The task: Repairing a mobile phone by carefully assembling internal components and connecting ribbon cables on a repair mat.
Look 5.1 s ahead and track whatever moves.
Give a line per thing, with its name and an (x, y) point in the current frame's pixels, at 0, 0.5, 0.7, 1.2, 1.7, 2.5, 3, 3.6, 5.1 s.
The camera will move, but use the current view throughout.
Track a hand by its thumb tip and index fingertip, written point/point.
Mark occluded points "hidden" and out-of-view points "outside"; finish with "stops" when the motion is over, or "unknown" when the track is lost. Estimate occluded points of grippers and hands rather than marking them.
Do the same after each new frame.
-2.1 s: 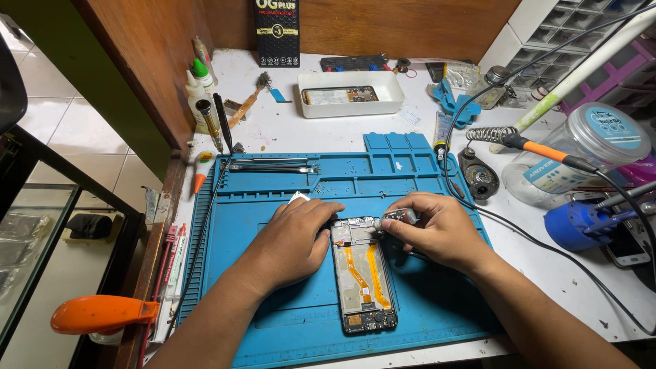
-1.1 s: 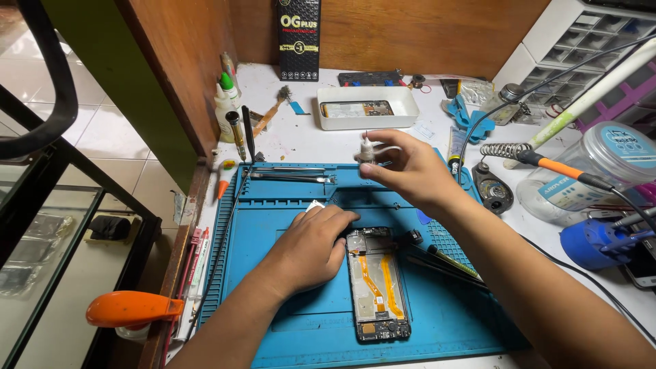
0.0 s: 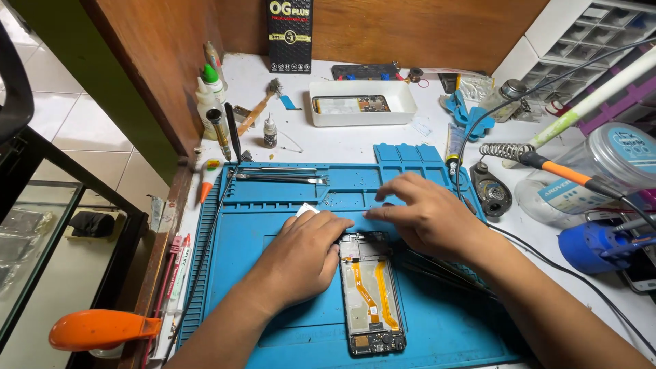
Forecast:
right hand: (397, 212)/(365, 214) (394, 249)/(375, 253) (402, 244)/(380, 248) (404, 244)/(380, 251) (398, 245)/(375, 254) (399, 243)/(377, 252) (399, 243)/(379, 254) (396, 242)/(373, 249) (416, 237)/(411, 232)

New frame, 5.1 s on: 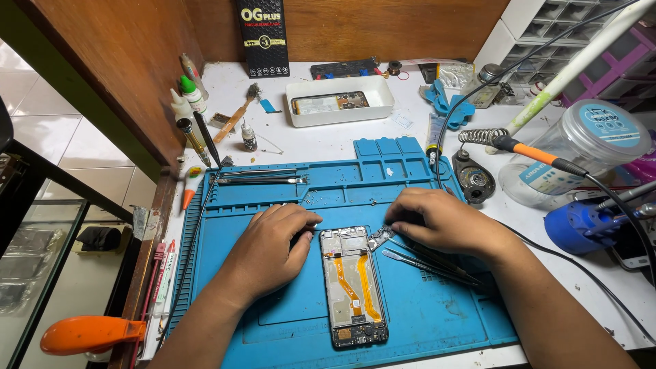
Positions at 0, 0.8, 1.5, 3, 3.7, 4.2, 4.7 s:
black phone speaker module: (380, 239) (386, 229) hidden (389, 334) (378, 349) (391, 352) (369, 343)
left hand: (307, 234)/(320, 223) (312, 243)/(328, 226) (323, 245)/(338, 220) (374, 342)/(376, 301) outside/(360, 365) outside/(381, 360) (355, 364)/(354, 328)
right hand: (391, 227)/(387, 223) (395, 230)/(376, 222) (388, 224)/(371, 231) (402, 357)/(383, 317) (411, 366)/(398, 336) (401, 356)/(405, 321) (392, 343)/(383, 326)

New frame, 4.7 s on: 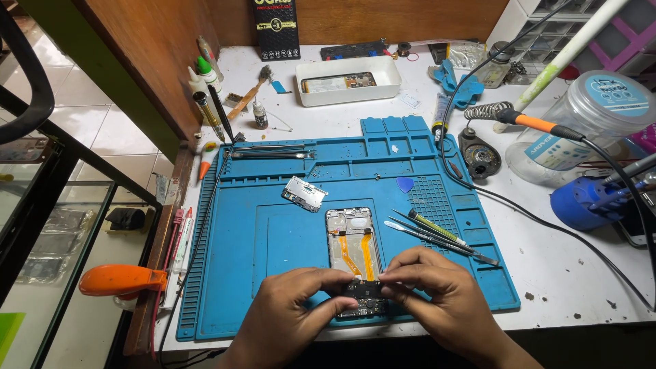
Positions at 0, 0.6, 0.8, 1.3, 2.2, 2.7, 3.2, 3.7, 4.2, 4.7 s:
black phone speaker module: (365, 291) (362, 295) (363, 295) (365, 287) (362, 298) (368, 304) (368, 303) (361, 303) stops
left hand: (351, 307)/(352, 277) (346, 313)/(346, 286) (343, 311)/(346, 286) (341, 291)/(345, 286) (374, 313)/(368, 283) (354, 320)/(361, 287) (362, 322)/(361, 304) (341, 321)/(344, 304) (340, 318)/(342, 309) (345, 316)/(336, 314)
right hand: (388, 295)/(379, 278) (391, 305)/(386, 294) (393, 300)/(389, 293) (395, 290)/(387, 273) (384, 292)/(374, 283) (401, 322)/(385, 293) (393, 314)/(384, 299) (392, 316)/(382, 307) (389, 318)/(379, 307) (389, 321)/(379, 306)

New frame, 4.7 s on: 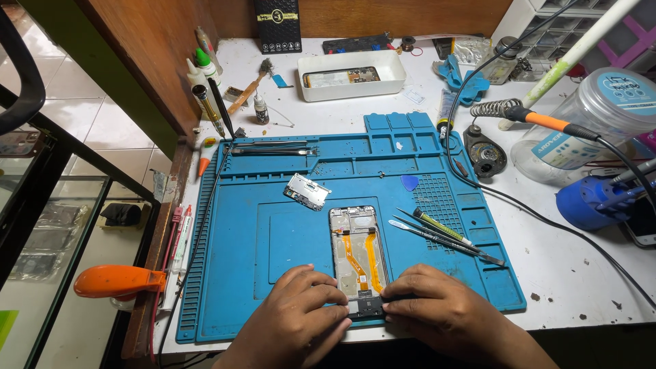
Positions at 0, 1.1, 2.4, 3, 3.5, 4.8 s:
black phone speaker module: (365, 306) (367, 306) (367, 305) (362, 304) (361, 304) (362, 293)
left hand: (350, 320)/(341, 318) (358, 320)/(351, 314) (358, 315)/(352, 309) (346, 314)/(338, 308) (347, 325)/(347, 306) (350, 309)/(344, 295)
right hand: (394, 324)/(384, 309) (392, 321)/(385, 307) (390, 320)/(379, 300) (392, 318)/(380, 301) (390, 322)/(376, 296) (389, 302)/(379, 287)

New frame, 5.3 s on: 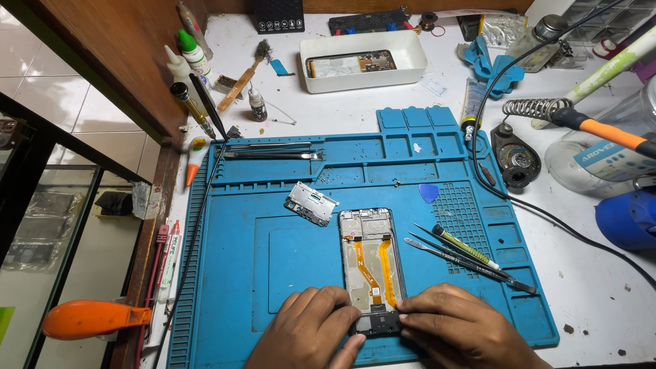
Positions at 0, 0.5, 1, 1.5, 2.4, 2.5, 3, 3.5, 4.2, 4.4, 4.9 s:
black phone speaker module: (376, 324) (378, 328) (383, 334) (382, 340) (383, 337) (384, 338) (383, 337) (384, 338) (387, 327) (391, 333) outside
left hand: (363, 336)/(356, 314) (364, 339)/(357, 316) (361, 348)/(362, 325) (360, 355)/(363, 324) (359, 348)/(361, 328) (361, 350)/(362, 329) (360, 348)/(365, 325) (363, 354)/(366, 323) (363, 319)/(369, 328) (366, 321)/(366, 323) (384, 354)/(374, 362)
right hand: (406, 343)/(400, 322) (414, 350)/(403, 332) (412, 354)/(408, 337) (415, 360)/(410, 346) (415, 354)/(406, 342) (414, 357)/(407, 343) (413, 357)/(407, 341) (415, 358)/(410, 344) (421, 329)/(409, 310) (417, 335)/(399, 320) (397, 357)/outside

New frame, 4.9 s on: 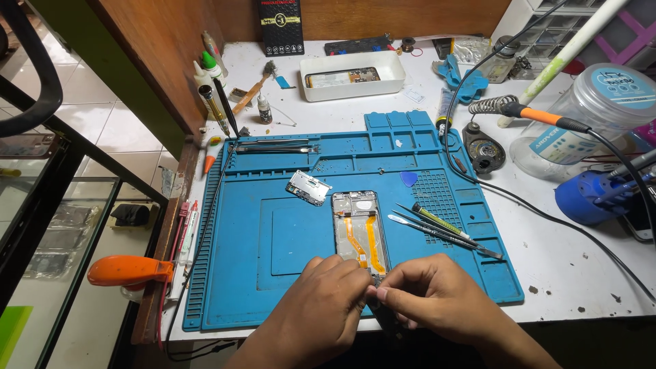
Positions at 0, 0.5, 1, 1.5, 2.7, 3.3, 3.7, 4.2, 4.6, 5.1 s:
black phone speaker module: (384, 313) (379, 309) (429, 275) (369, 285) (366, 282) (368, 289) (370, 288) (372, 287) (373, 289) (364, 281)
black tweezers: (435, 228) (435, 228) (435, 228) (435, 228) (441, 258) (414, 292) (416, 298) (413, 300) (418, 296) (466, 228)
left hand: (365, 295)/(357, 302) (360, 286)/(352, 290) (352, 293)/(329, 307) (372, 284)/(382, 283) (369, 282)/(363, 279) (375, 294)/(358, 297) (375, 298)/(359, 304) (378, 298)/(364, 304) (380, 302)/(365, 306) (369, 283)/(356, 287)
right hand: (376, 294)/(379, 308) (385, 290)/(371, 295) (432, 291)/(417, 280) (412, 296)/(406, 267) (432, 267)/(418, 253) (407, 297)/(408, 298) (411, 302)/(412, 301) (408, 303)/(410, 300) (407, 296)/(410, 293) (451, 229)/(446, 213)

